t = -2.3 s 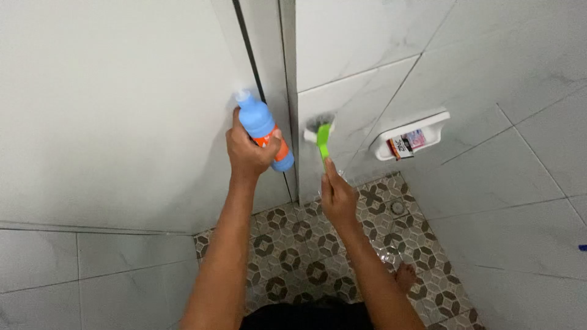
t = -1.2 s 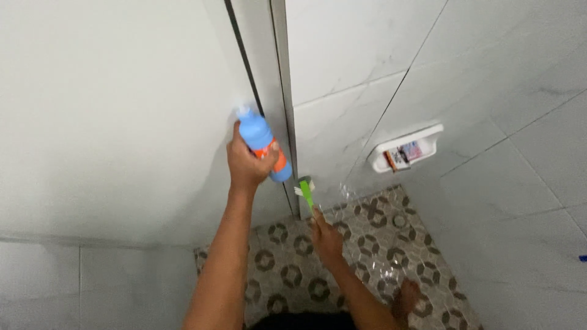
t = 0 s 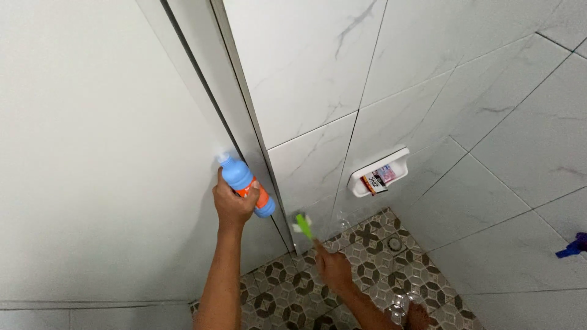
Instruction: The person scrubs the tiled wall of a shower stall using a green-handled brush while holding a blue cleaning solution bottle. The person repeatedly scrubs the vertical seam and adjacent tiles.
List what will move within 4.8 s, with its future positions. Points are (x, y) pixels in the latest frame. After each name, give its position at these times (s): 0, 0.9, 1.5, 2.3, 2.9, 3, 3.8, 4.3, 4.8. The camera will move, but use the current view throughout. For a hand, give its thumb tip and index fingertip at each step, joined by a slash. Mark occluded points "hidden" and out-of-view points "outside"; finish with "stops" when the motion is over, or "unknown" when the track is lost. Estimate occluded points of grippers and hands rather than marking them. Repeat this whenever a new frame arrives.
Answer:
green-handled scrub brush: (305, 228) (320, 146) (337, 143) (360, 106) (375, 100) (355, 129) (312, 213) (330, 145) (341, 102)
right hand: (318, 258)/(314, 238) (329, 183)/(326, 160) (343, 180)/(342, 158) (362, 145)/(364, 125) (373, 143)/(378, 120) (355, 167)/(357, 147) (327, 243)/(324, 221) (327, 181)/(329, 160) (344, 152)/(349, 122)

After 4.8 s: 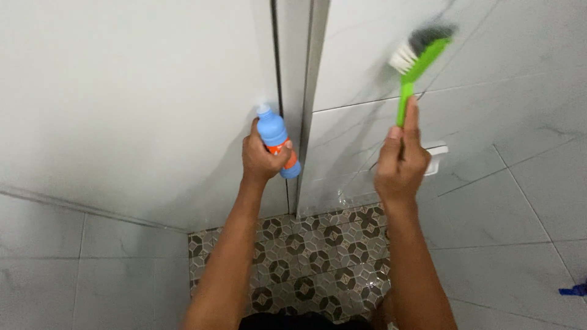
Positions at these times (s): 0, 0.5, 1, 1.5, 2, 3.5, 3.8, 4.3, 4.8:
green-handled scrub brush: (413, 73) (342, 149) (321, 183) (322, 149) (330, 96) (314, 172) (338, 109) (333, 166) (324, 183)
right hand: (397, 131)/(414, 98) (339, 183)/(342, 165) (321, 213)/(328, 196) (321, 183)/(325, 162) (329, 138)/(338, 110) (318, 200)/(318, 182) (338, 147)/(344, 121) (333, 195)/(332, 179) (328, 214)/(327, 197)

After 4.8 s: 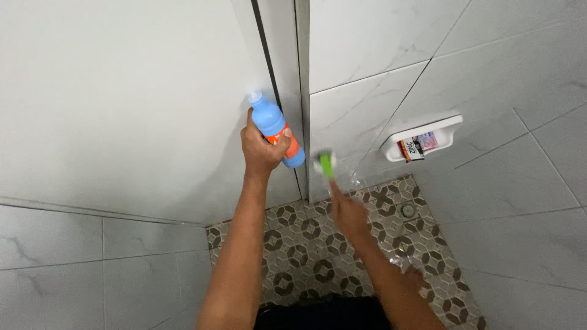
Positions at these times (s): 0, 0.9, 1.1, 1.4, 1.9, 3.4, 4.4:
green-handled scrub brush: (327, 168) (391, 81) (393, 64) (339, 148) (313, 164) (320, 124) (328, 136)
right hand: (333, 199)/(331, 182) (383, 125)/(388, 102) (380, 113)/(387, 89) (337, 177)/(339, 163) (322, 193)/(320, 173) (326, 159)/(325, 139) (325, 165)/(329, 146)

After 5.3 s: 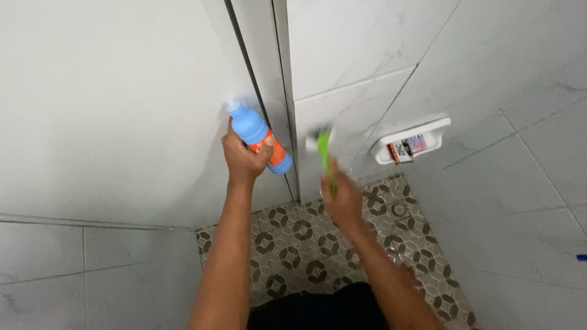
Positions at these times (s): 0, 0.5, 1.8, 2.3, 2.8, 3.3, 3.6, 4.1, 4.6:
green-handled scrub brush: (324, 148) (328, 181) (345, 165) (369, 95) (409, 50) (405, 107) (403, 83) (415, 79) (356, 168)
right hand: (324, 178)/(329, 159) (336, 217)/(337, 201) (354, 200)/(353, 177) (363, 135)/(371, 114) (389, 102)/(406, 73) (386, 142)/(398, 123) (390, 126)/(400, 103) (394, 118)/(412, 94) (349, 191)/(352, 179)

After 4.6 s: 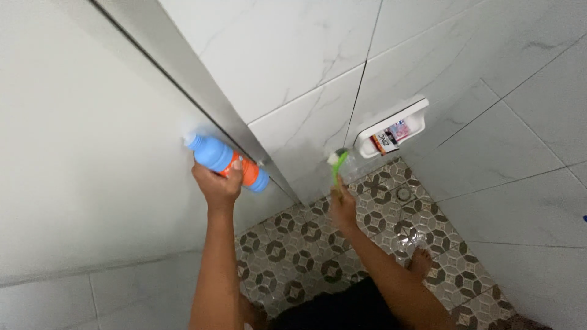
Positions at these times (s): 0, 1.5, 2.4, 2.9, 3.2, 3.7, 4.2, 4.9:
green-handled scrub brush: (338, 165) (326, 166) (314, 156) (321, 183) (350, 83) (340, 144) (341, 170) (332, 179)
left hand: (238, 163)/(222, 153) (234, 162)/(219, 156) (230, 161)/(214, 155) (233, 161)/(216, 153) (230, 159)/(214, 152) (235, 163)/(220, 156) (232, 165)/(225, 161) (235, 161)/(222, 176)
right hand: (334, 189)/(337, 176) (319, 186)/(316, 183) (309, 190)/(312, 170) (330, 209)/(327, 192) (342, 123)/(346, 102) (338, 169)/(337, 158) (345, 195)/(344, 180) (337, 203)/(337, 189)

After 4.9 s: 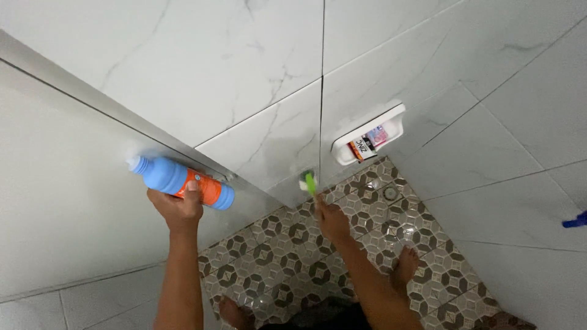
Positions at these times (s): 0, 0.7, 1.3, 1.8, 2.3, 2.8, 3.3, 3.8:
blue cleaner bottle with orange label: (182, 182) (190, 179) (178, 176) (179, 176) (176, 181) (182, 176) (193, 175) (198, 176)
green-handled scrub brush: (311, 186) (303, 188) (273, 193) (268, 172) (267, 161) (240, 154) (256, 171) (261, 194)
left hand: (193, 181)/(181, 196) (201, 180)/(185, 167) (187, 174)/(168, 169) (186, 176)/(170, 170) (185, 180)/(167, 174) (191, 175)/(172, 168) (202, 176)/(180, 166) (213, 177)/(185, 167)
right hand: (316, 211)/(316, 196) (313, 212)/(310, 194) (286, 220)/(281, 203) (274, 197)/(270, 182) (267, 186)/(266, 169) (248, 181)/(242, 163) (265, 197)/(259, 182) (273, 222)/(268, 203)

